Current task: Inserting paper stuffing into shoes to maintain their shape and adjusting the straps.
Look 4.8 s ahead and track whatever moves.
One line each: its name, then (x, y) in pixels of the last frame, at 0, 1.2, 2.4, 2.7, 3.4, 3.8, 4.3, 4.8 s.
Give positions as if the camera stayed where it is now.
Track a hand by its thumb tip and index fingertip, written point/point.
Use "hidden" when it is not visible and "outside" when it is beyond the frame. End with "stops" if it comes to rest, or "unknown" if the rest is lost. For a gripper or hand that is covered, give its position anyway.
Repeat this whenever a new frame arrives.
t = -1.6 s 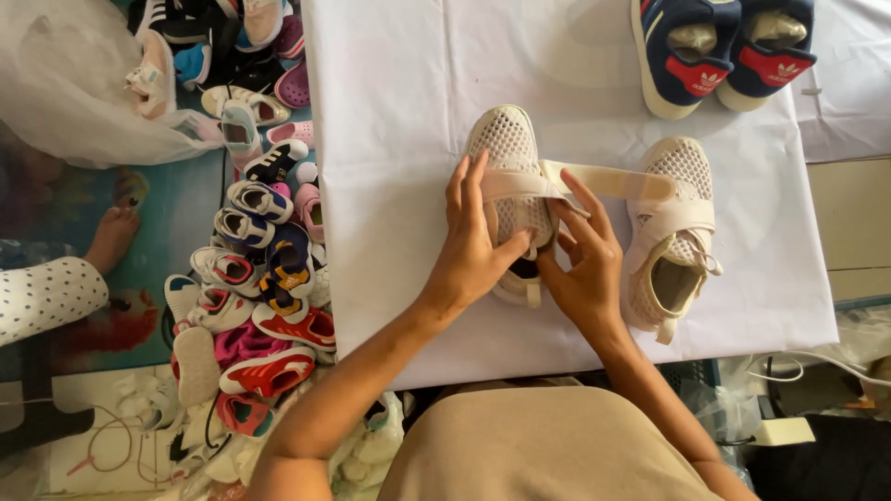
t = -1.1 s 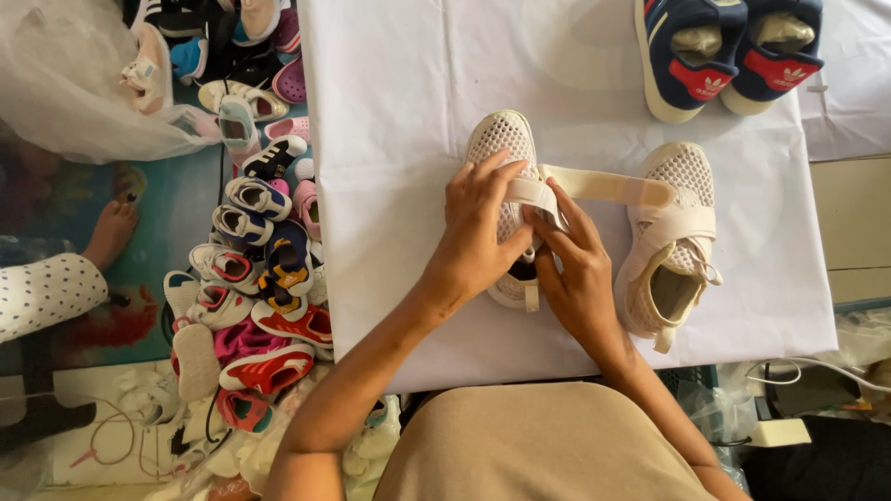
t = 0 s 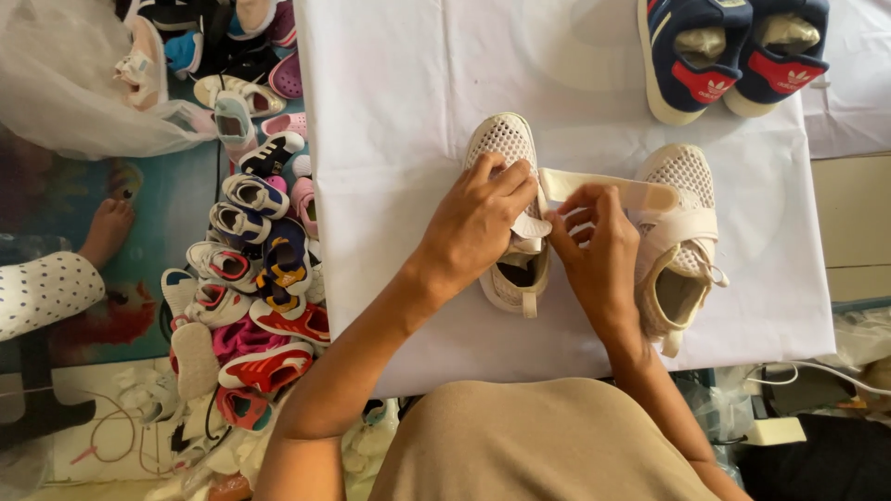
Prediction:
left hand: (501, 200)/(530, 198) (501, 197)/(522, 202) (513, 200)/(530, 193) (484, 187)/(516, 165) (444, 197)/(443, 207) (493, 245)/(407, 176) (503, 236)/(501, 227) (495, 250)/(496, 228)
right hand: (551, 213)/(577, 204) (559, 187)/(563, 190) (548, 185)/(547, 181) (541, 219)/(544, 192) (538, 238)/(540, 199) (556, 261)/(520, 209) (540, 228)/(527, 215) (539, 238)/(533, 227)

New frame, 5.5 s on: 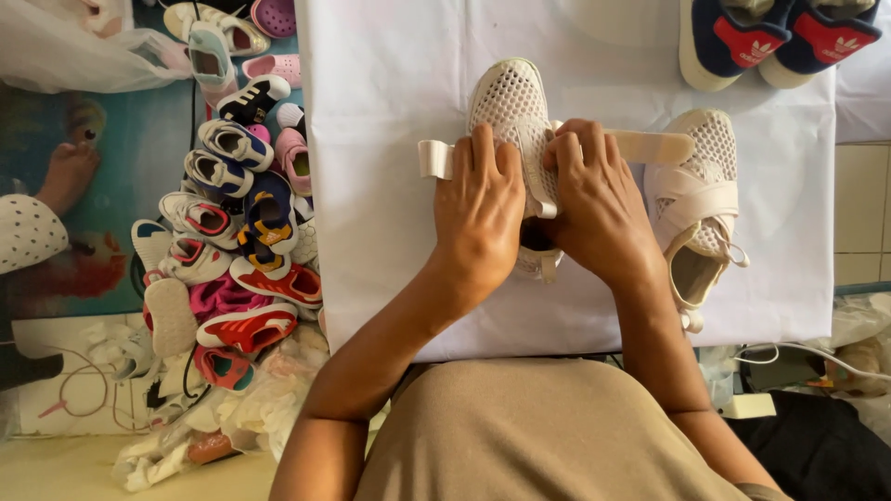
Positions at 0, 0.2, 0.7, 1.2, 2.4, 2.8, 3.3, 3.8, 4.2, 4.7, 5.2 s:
left hand: (491, 200)/(500, 177) (486, 207)/(498, 174) (505, 226)/(501, 180) (497, 215)/(507, 170) (502, 208)/(508, 157) (495, 207)/(521, 156) (489, 206)/(537, 147) (511, 211)/(549, 182) (520, 218)/(526, 227) (530, 215)/(537, 224) (528, 223)/(535, 206)
right hand: (539, 223)/(555, 172) (553, 222)/(555, 171) (531, 235)/(552, 171) (544, 231)/(544, 216) (536, 211)/(548, 224) (548, 215)/(532, 216) (547, 201)/(546, 193) (545, 223)/(553, 221) (567, 208)/(593, 189) (567, 194)/(575, 191) (564, 204)/(555, 169)

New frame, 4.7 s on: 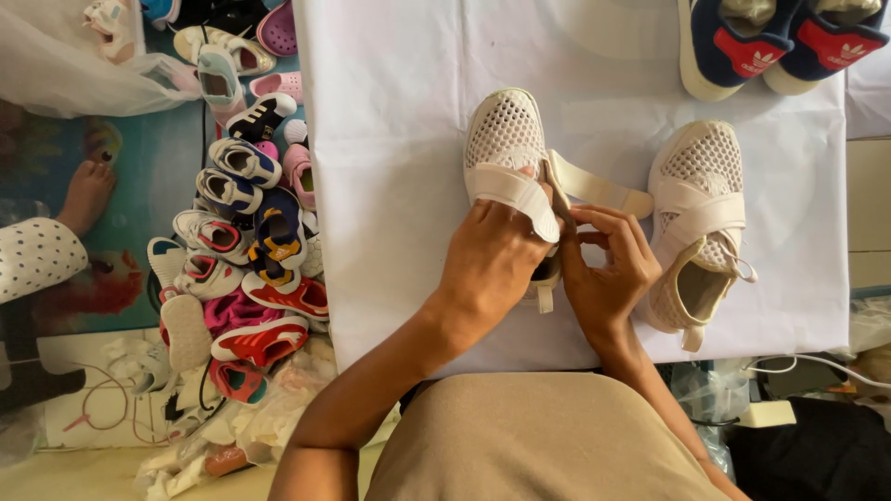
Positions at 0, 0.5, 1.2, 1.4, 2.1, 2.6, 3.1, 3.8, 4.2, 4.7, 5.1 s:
left hand: (529, 237)/(537, 244) (527, 246)/(534, 229) (501, 247)/(488, 241) (497, 253)/(492, 244) (503, 237)/(487, 239) (510, 250)/(490, 264) (497, 248)/(488, 260) (508, 247)/(529, 228) (527, 268)/(523, 227) (500, 234)/(471, 220) (496, 236)/(481, 191)
right hand: (566, 215)/(574, 212) (564, 225)/(552, 192) (537, 242)/(508, 228) (536, 239)/(509, 229) (532, 262)/(497, 229) (549, 251)/(570, 172) (552, 244)/(545, 213) (565, 226)/(565, 229) (578, 233)/(573, 226) (554, 240)/(559, 221) (553, 244)/(556, 230)

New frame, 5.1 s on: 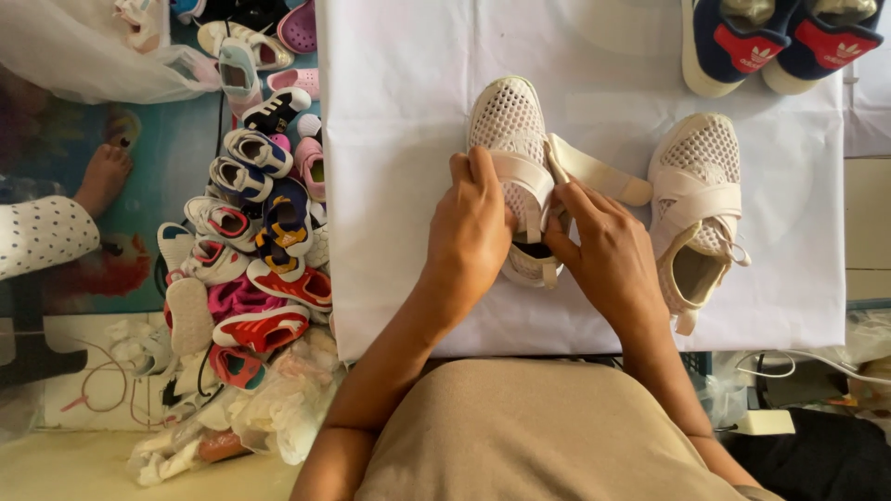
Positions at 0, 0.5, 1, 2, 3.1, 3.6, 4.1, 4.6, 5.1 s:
left hand: (499, 212)/(486, 166) (531, 195)/(563, 182) (446, 143)/(454, 113) (552, 156)/(537, 168) (570, 199)/(558, 198) (576, 174)/(559, 170) (484, 214)/(480, 215) (539, 295)/(559, 249) (544, 291)/(563, 243)
right hand: (554, 219)/(558, 206) (552, 218)/(556, 212) (529, 221)/(558, 223) (531, 243)/(534, 220) (530, 233)/(527, 223) (565, 222)/(572, 195) (559, 218)/(555, 186) (599, 197)/(600, 186) (591, 204)/(592, 198)

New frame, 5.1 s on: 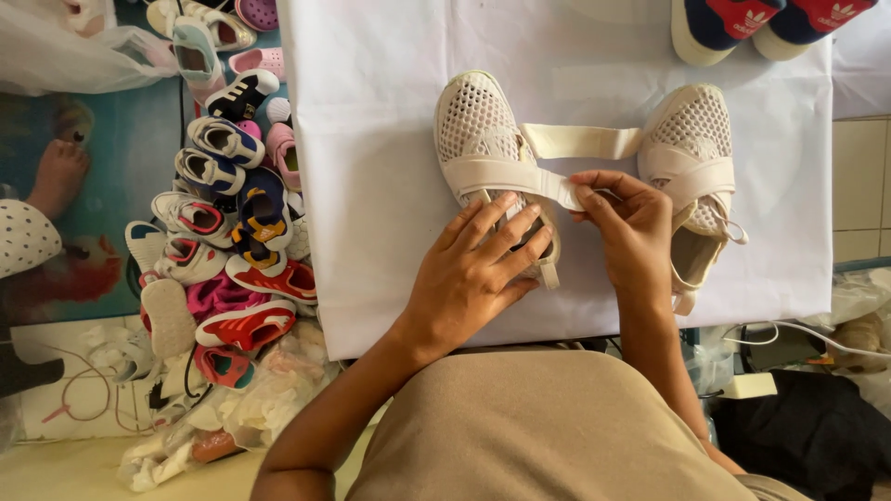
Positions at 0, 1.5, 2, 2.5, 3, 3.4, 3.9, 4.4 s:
white mesh sneaker with velcro straps: (494, 178) (491, 182) (482, 188) (484, 187) (477, 180) stops
left hand: (534, 280)/(552, 231) (538, 279)/(550, 231) (532, 296)/(540, 270) (467, 208)/(480, 197) (459, 243)/(464, 232) (467, 246)/(475, 235) (471, 244)/(474, 229) (483, 269)/(482, 238)
right hand: (579, 187)/(579, 180) (623, 143)/(614, 138) (517, 176)/(507, 163) (480, 227)/(510, 150) (490, 226)/(524, 157) (493, 223)/(523, 156) (511, 227)/(526, 156) (516, 222)/(531, 153)

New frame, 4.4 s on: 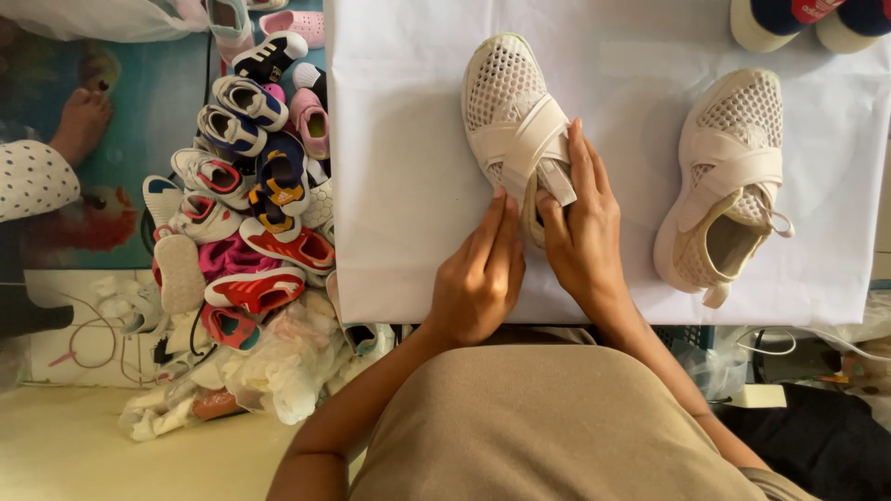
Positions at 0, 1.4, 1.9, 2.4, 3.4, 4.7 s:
white mesh sneaker with velcro straps: (518, 142) (532, 144) (541, 143) (542, 144) (529, 147) (529, 153)
left hand: (514, 236)/(516, 204) (509, 205)/(483, 204) (545, 175)/(540, 181) (510, 194)/(515, 180) (510, 191)/(523, 151) (525, 162)/(524, 158)
right hand: (550, 193)/(576, 120) (568, 201)/(575, 172) (568, 181)/(562, 182) (569, 209)/(558, 185) (553, 205)/(562, 176) (560, 207)/(561, 178)

